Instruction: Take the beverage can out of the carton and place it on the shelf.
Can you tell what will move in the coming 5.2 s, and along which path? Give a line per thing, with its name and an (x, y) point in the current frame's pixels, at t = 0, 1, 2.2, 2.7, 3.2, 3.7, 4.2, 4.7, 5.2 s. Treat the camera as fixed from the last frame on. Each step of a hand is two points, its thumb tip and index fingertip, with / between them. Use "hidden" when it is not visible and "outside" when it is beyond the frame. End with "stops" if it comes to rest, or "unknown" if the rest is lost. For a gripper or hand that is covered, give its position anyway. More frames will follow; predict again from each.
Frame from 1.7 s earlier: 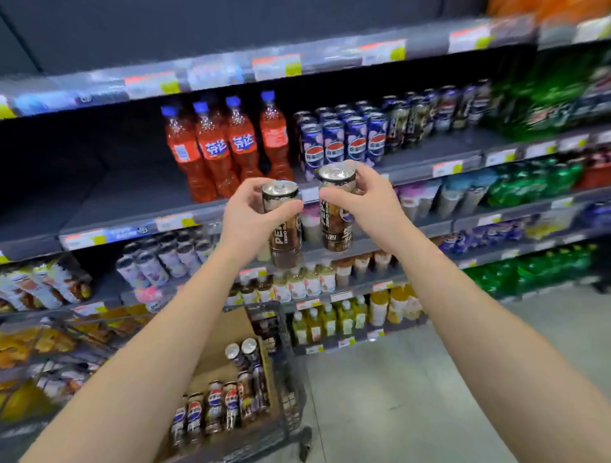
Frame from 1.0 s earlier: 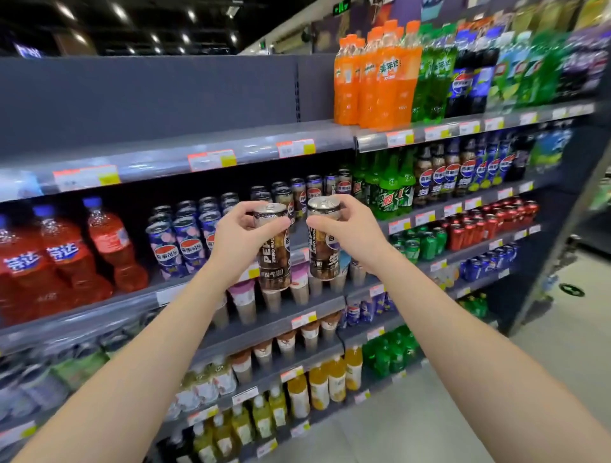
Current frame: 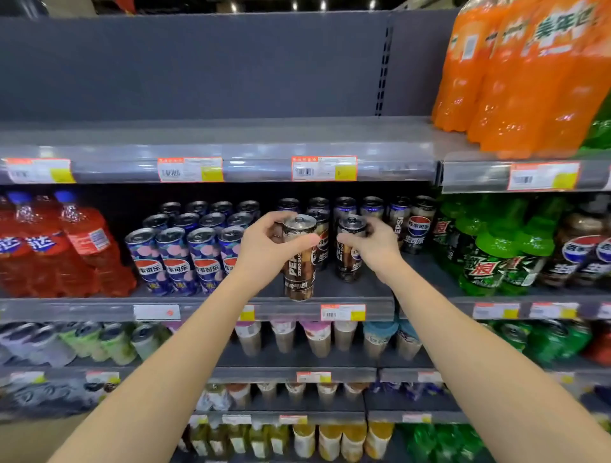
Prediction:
black and gold Pepsi can: (300, 258) (316, 255) (375, 243) (372, 239) stops
left hand: (317, 237)/(299, 215) (333, 239)/(319, 217) (342, 245)/(333, 217) (333, 245)/(322, 219) (328, 252)/(320, 226) (310, 285)/(301, 254) (164, 397)/(162, 350) outside outside
right hand: (339, 237)/(354, 220) (335, 232)/(359, 220) (368, 242)/(384, 214) (365, 238)/(381, 215) (379, 235)/(392, 215) (350, 278)/(360, 249) (215, 400)/(227, 363) outside outside

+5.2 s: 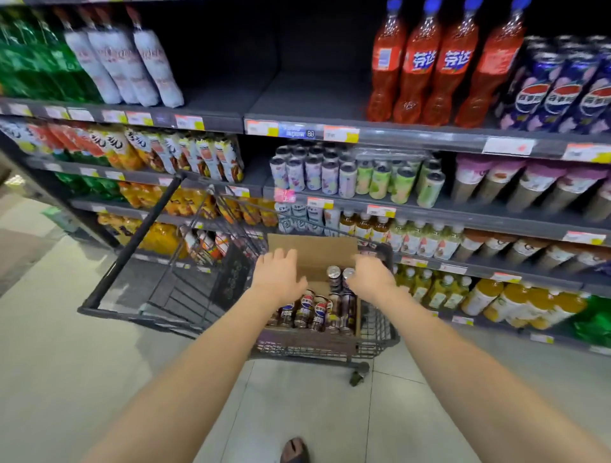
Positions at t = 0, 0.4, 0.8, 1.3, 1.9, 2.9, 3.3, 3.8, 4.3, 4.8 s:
blue-rimmed Pepsi can: (334, 279) (334, 279) (334, 279) (333, 277) (324, 270) (336, 177) (474, 146) outside outside outside
black and gold Pepsi can: (348, 278) (348, 278) (348, 278) (349, 278) (349, 271) (370, 177) (536, 157) outside outside outside
left hand: (306, 277)/(292, 258) (296, 275)/(288, 261) (317, 272)/(310, 261) (333, 286)/(324, 270) (331, 275)/(322, 266) (347, 173)/(339, 156) (502, 138)/(493, 117) outside outside outside
right hand: (350, 275)/(353, 260) (335, 278)/(342, 272) (343, 273)/(350, 268) (344, 285)/(354, 271) (338, 275)/(350, 266) (363, 162)/(383, 152) (534, 131)/(555, 117) outside outside outside

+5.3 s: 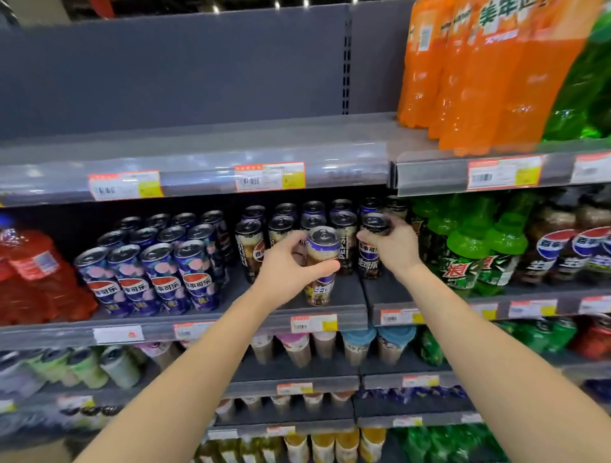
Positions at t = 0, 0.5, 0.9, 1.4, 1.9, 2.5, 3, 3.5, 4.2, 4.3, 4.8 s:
blue-rimmed Pepsi can: (321, 266) (337, 257) (361, 253) (397, 253) (399, 246) (398, 239) (402, 234) (402, 234) (402, 234) (402, 234) hidden
left hand: (337, 265)/(322, 242) (355, 254)/(339, 234) (380, 249)/(361, 230) (398, 257)/(381, 220) (364, 251)/(357, 221) (353, 251)/(347, 221) (333, 264)/(328, 240) (261, 317)/(263, 288) outside outside outside
right hand: (359, 235)/(377, 220) (361, 243)/(380, 221) (386, 232)/(386, 219) (388, 240)/(402, 220) (389, 236)/(407, 221) (390, 239)/(405, 226) (389, 257)/(394, 238) (291, 326)/(297, 294) outside outside outside

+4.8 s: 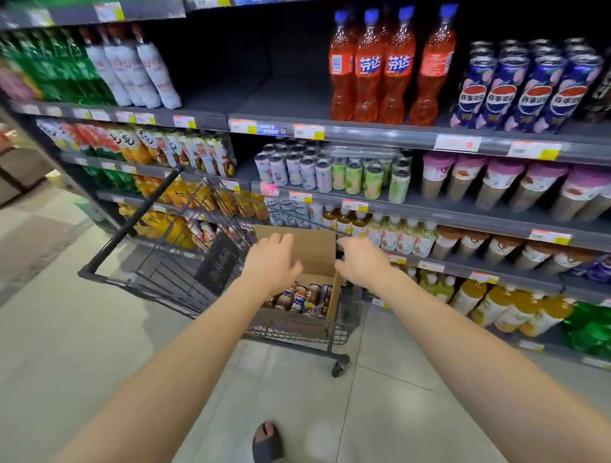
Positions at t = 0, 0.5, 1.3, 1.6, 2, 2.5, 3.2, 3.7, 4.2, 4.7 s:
black and gold Pepsi can: hidden hidden (258, 272) (262, 281) (262, 282) (267, 284) (271, 286) (258, 232) (290, 178) (435, 168)
black and gold Pepsi can: hidden hidden (269, 286) (269, 286) (270, 288) (270, 285) (281, 272) (275, 232) (304, 188) (478, 195)
left hand: (300, 258)/(290, 241) (236, 253)/(233, 243) (260, 282)/(254, 275) (268, 290)/(258, 282) (269, 291)/(260, 282) (268, 289)/(266, 284) (278, 287)/(269, 282) (263, 237)/(257, 223) (293, 183)/(288, 163) (447, 178)/(444, 144)
right hand: (339, 258)/(339, 241) (268, 258)/(277, 251) (271, 274)/(276, 277) (270, 284)/(281, 283) (270, 289)/(279, 286) (264, 282)/(275, 280) (275, 267)/(286, 269) (272, 226)/(283, 226) (295, 174)/(323, 175) (462, 171)/(510, 151)

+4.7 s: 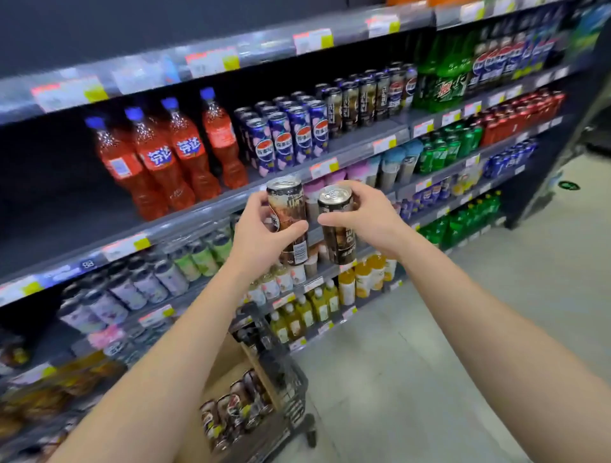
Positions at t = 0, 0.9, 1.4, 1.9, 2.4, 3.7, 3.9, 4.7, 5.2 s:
black and gold Pepsi can: (289, 221) (352, 144) (327, 131) (331, 133) (341, 125) (361, 113) stops
black and gold Pepsi can: (337, 225) (398, 128) (355, 114) (344, 119) stops
left hand: (306, 225)/(283, 200) (365, 143)/(343, 124) (346, 126)/(315, 115) (347, 128)/(320, 115) (356, 121)/(331, 107) (361, 105)/(337, 94) (360, 107)/(338, 95) (362, 134)/(346, 120) (340, 188)/(322, 176)
right hand: (316, 215)/(329, 183) (385, 117)/(386, 99) (346, 104)/(348, 91) (335, 113)/(336, 101) (343, 113)/(348, 103) (357, 104)/(360, 94) (357, 105)/(360, 94) (379, 132)/(376, 121) (364, 185)/(354, 168)

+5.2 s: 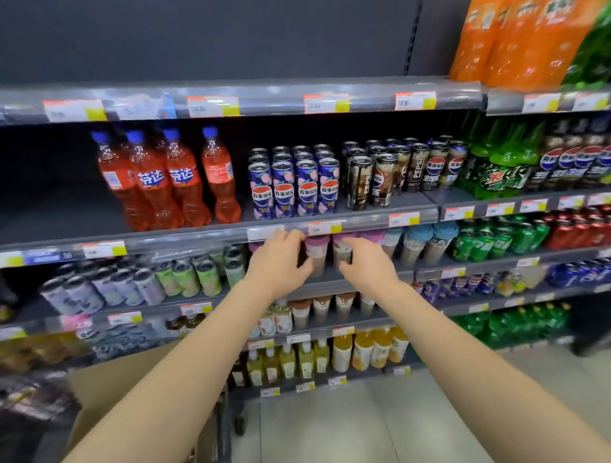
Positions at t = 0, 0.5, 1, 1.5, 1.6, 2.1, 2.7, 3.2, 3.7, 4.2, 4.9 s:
blue-rimmed Pepsi can: hidden hidden (139, 448) (139, 448) (139, 448) (138, 444) (108, 450) (60, 401) (65, 337) (185, 276) (359, 215)
black and gold Pepsi can: hidden hidden (159, 449) (159, 449) (159, 449) (153, 452) (141, 450) (105, 388) (112, 329) (253, 284) (417, 216)
left hand: (312, 259)/(301, 238) (147, 390)/(137, 360) (1, 435)/outside (53, 456)/(50, 442) (70, 458)/(65, 444) (143, 450)/(136, 449) (116, 450)/(105, 442) (68, 407)/(56, 396) (72, 341)/(68, 309) (198, 280)/(182, 243) (379, 218)/(350, 185)
right hand: (345, 262)/(344, 239) (193, 374)/(201, 344) (57, 421)/(74, 399) (108, 441)/(115, 440) (119, 440)/(132, 434) (149, 448)/(161, 440) (125, 449)/(149, 429) (82, 390)/(117, 368) (78, 329)/(137, 294) (226, 279)/(277, 238) (403, 209)/(432, 179)

